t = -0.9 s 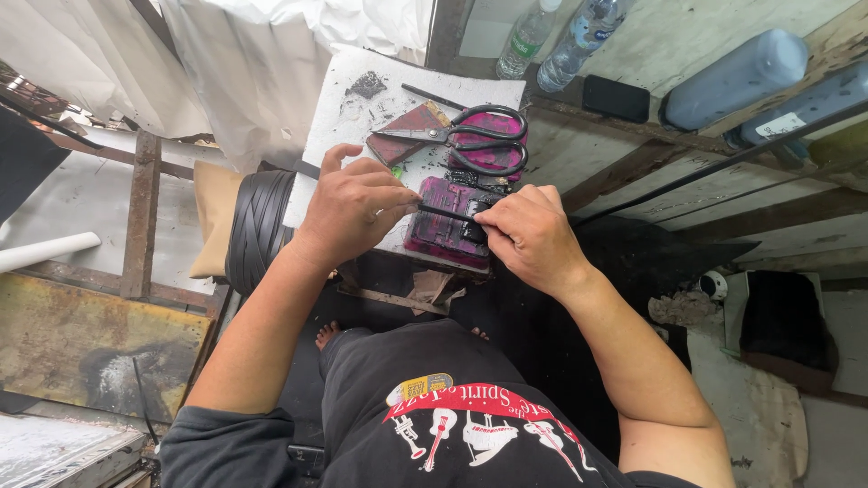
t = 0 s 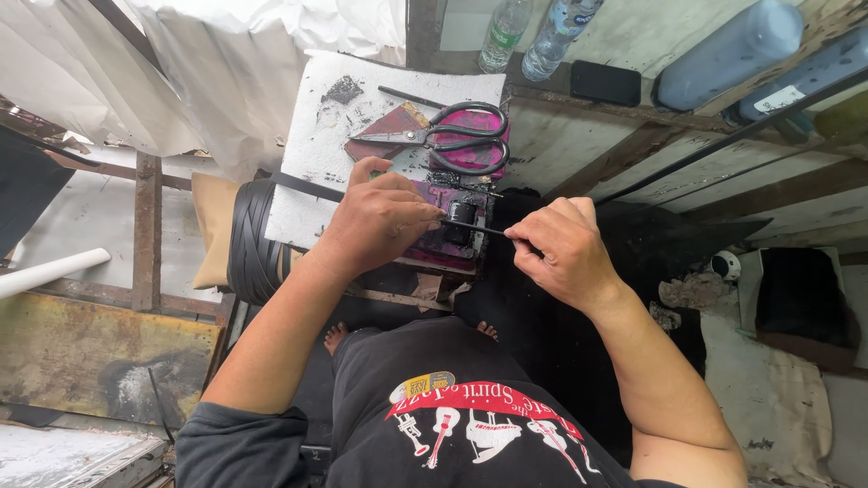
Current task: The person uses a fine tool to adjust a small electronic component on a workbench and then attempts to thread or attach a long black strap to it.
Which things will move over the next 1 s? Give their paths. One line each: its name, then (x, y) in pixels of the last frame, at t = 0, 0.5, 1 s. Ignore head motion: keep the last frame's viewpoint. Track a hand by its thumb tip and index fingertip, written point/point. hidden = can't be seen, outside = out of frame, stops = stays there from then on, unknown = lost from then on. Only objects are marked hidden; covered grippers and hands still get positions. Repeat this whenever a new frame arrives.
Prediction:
long black strap: (475, 228) (491, 229) (512, 233)
right hand: (518, 235)/(513, 239) (566, 241)/(560, 246) (629, 258)/(623, 263)

